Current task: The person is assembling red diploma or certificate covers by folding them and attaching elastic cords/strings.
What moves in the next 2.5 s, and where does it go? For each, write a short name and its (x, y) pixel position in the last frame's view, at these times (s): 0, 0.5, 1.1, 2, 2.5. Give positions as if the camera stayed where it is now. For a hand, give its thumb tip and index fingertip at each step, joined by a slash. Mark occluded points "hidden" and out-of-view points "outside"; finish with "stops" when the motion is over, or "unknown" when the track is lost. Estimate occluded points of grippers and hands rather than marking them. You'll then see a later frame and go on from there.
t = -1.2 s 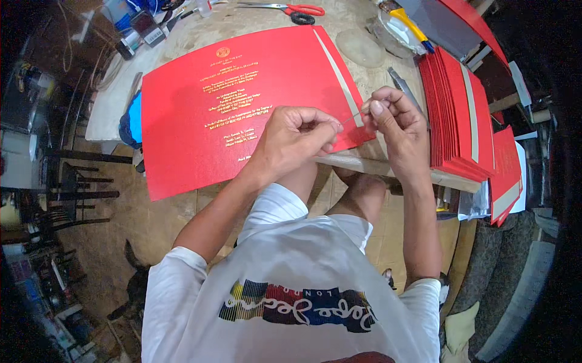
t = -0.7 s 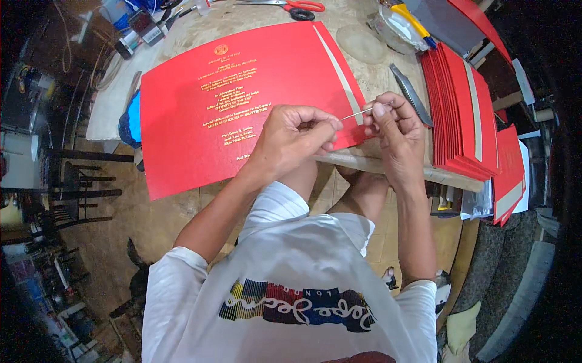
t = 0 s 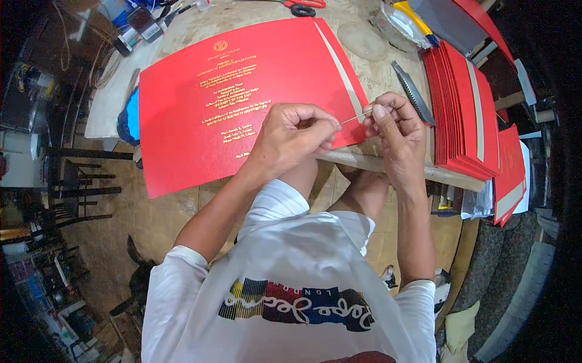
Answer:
thin metal needle: (358, 115) (361, 116) (398, 120) (421, 103) (420, 102)
left hand: (328, 128)/(337, 129) (324, 128)/(336, 129) (352, 84)/(353, 90) (358, 33)/(355, 35) (354, 30)/(355, 31)
right hand: (377, 110)/(375, 101) (380, 110)/(377, 102) (416, 120)/(416, 111) (437, 106)/(438, 99) (436, 105)/(437, 98)

